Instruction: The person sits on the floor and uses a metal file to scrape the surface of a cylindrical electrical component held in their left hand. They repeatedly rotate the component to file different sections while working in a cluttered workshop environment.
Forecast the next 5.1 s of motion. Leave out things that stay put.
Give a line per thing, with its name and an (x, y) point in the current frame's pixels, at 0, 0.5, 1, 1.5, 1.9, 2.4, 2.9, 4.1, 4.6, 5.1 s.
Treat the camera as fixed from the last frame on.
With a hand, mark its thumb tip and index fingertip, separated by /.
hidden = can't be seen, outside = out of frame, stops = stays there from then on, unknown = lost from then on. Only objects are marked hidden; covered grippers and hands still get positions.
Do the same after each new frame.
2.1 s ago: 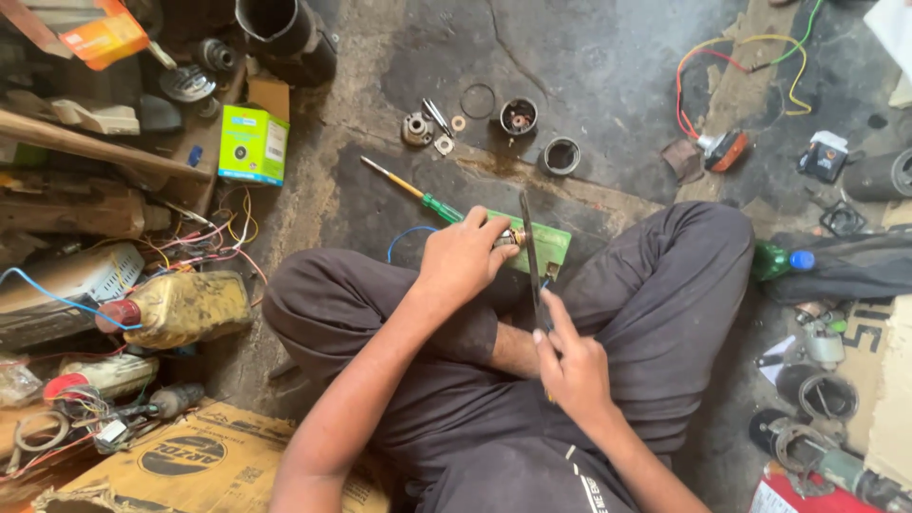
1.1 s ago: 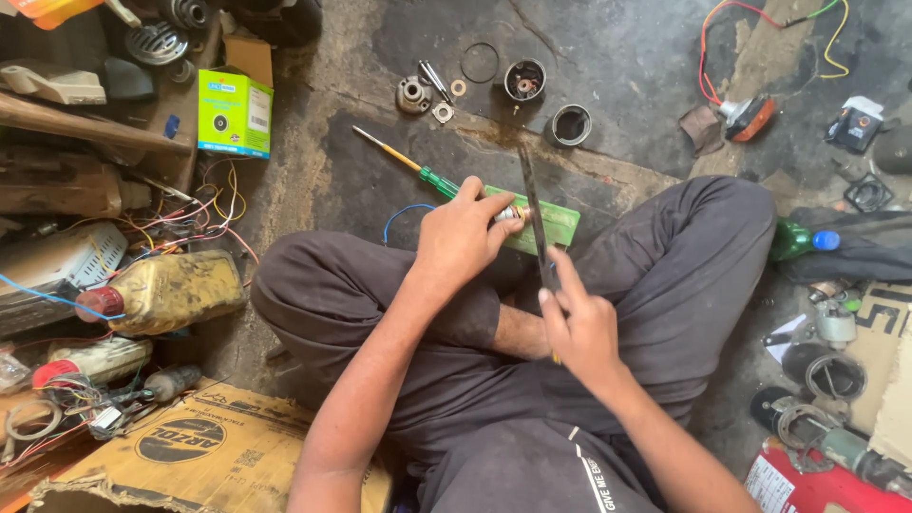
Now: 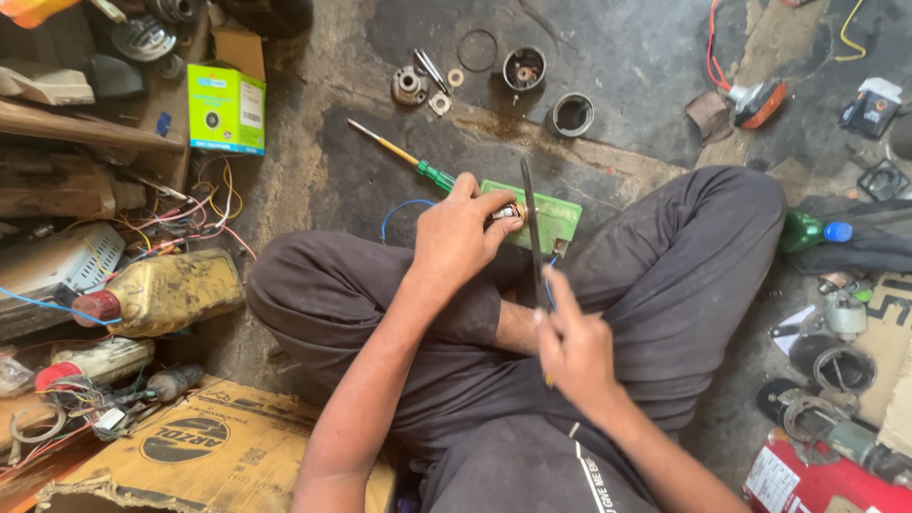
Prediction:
long metal file with yellow end: (537, 269) (543, 247) (540, 249) (534, 262) (536, 254) (531, 273) (535, 271) (538, 280) (537, 290) (585, 266)
right hand: (541, 309)/(550, 263) (545, 295)/(554, 248) (542, 297)/(551, 250) (539, 304)/(547, 253) (539, 300)/(548, 254) (533, 306)/(543, 260) (538, 309)/(547, 264) (541, 319)/(549, 273) (540, 324)/(546, 279) (576, 309)/(595, 270)

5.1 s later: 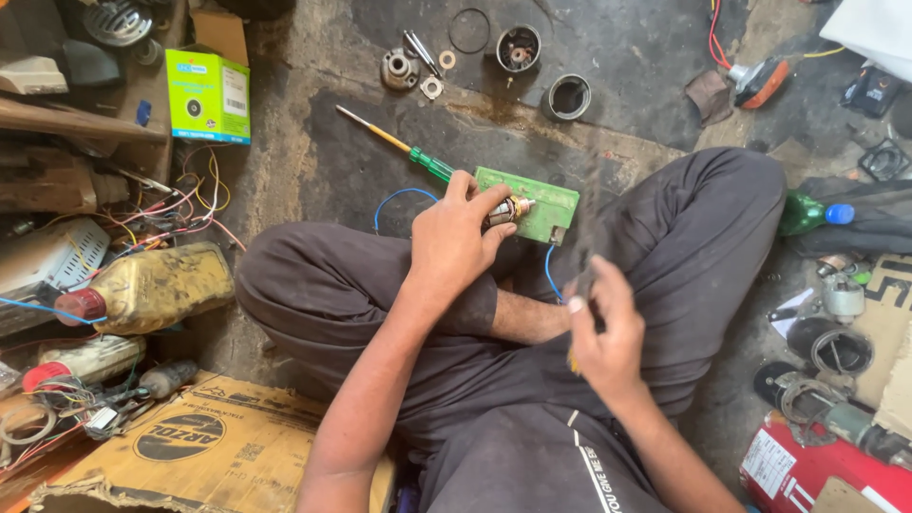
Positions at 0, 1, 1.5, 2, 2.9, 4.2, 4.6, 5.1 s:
long metal file with yellow end: (584, 254) (543, 246) (547, 244) (540, 235) (542, 251) (544, 272) (541, 274) (541, 256)
right hand: (575, 298)/(594, 257) (544, 248)/(547, 203) (545, 248)/(549, 203) (542, 250)/(547, 207) (542, 265)/(546, 222) (544, 275)/(550, 231) (544, 275)/(548, 231) (541, 269)/(544, 225)

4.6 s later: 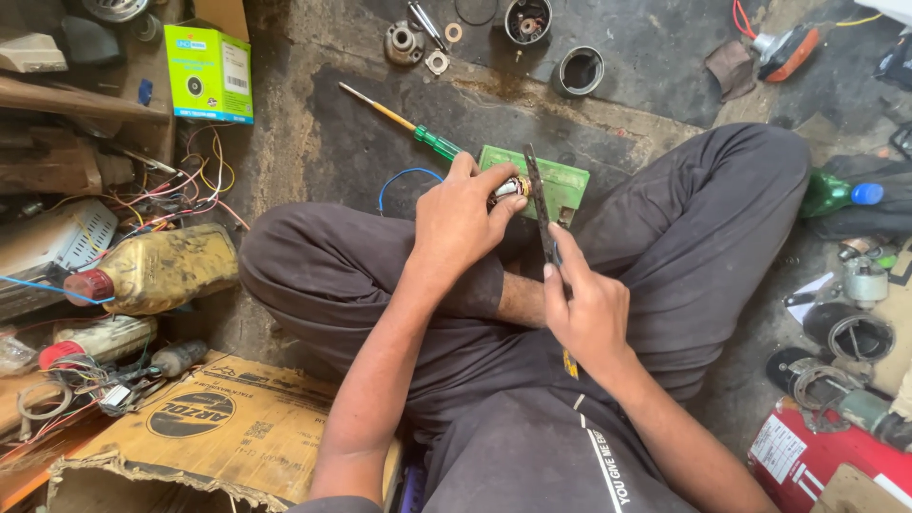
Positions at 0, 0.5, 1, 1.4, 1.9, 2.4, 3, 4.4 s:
long metal file with yellow end: (550, 256) (551, 237) (555, 226) (559, 248) (555, 254) (556, 247) (550, 241) (551, 249)

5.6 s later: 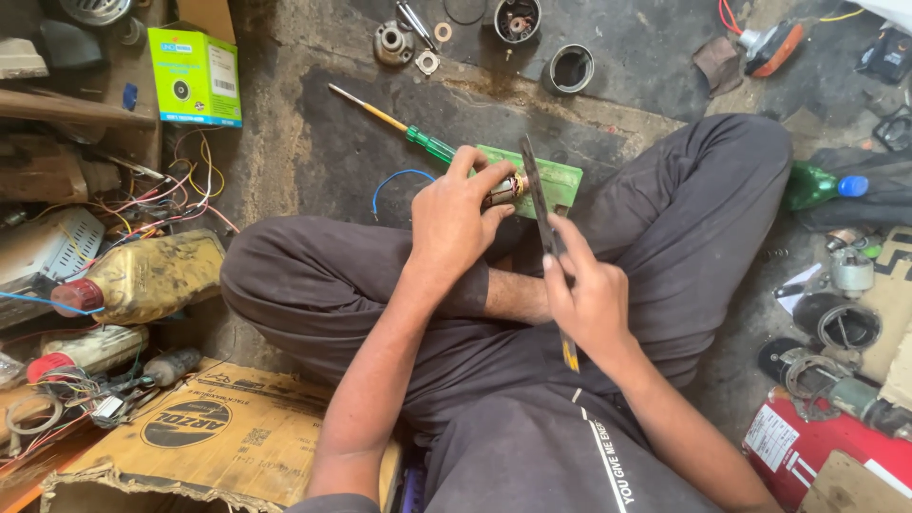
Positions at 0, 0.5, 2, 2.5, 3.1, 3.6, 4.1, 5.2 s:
long metal file with yellow end: (549, 249) (543, 262) (539, 232) (538, 247) (538, 268) (540, 251) (546, 240) (540, 264)
right hand: (553, 258)/(556, 214) (547, 263)/(551, 219) (538, 251)/(543, 206) (537, 262)/(543, 217) (538, 270)/(545, 225) (539, 261)/(542, 218) (548, 254)/(552, 211) (542, 268)/(545, 227)

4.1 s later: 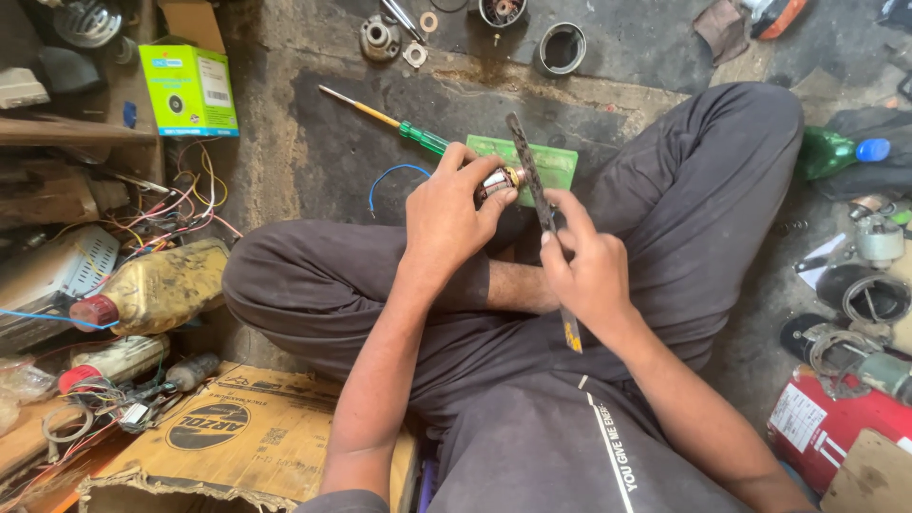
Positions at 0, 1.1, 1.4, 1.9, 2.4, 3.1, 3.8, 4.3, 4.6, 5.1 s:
long metal file with yellow end: (547, 228) (542, 253) (545, 258) (545, 263) (550, 248) (541, 260) (542, 242) (541, 227) (537, 251) (541, 243)
right hand: (550, 242)/(551, 198) (545, 257)/(545, 215) (548, 258)/(546, 215) (547, 259)/(546, 215) (550, 252)/(548, 207) (541, 258)/(540, 211) (544, 242)/(542, 198) (541, 239)/(543, 194) (539, 253)/(539, 209) (543, 247)/(543, 203)

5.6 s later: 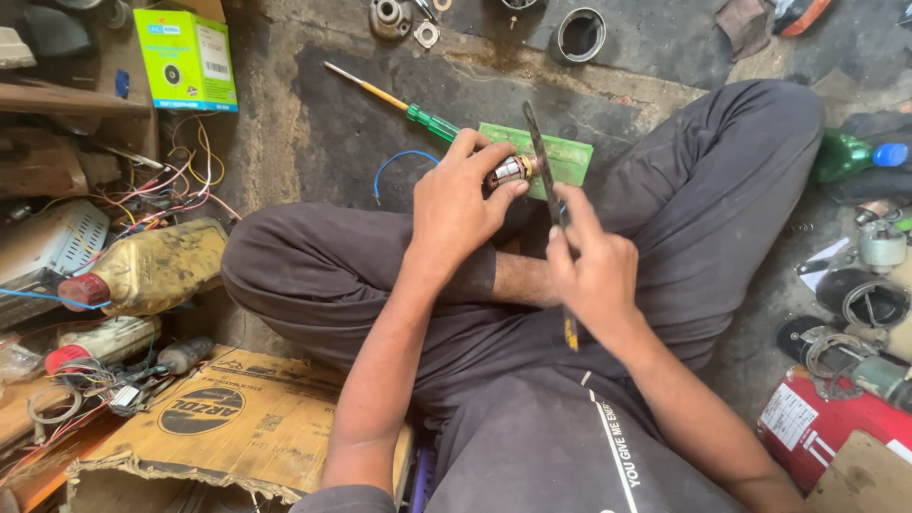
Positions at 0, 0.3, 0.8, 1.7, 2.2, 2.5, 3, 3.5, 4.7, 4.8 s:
long metal file with yellow end: (554, 221) (553, 248) (557, 227) (558, 224) (556, 230) (561, 233) (558, 231) (559, 242) (552, 232) (554, 254)

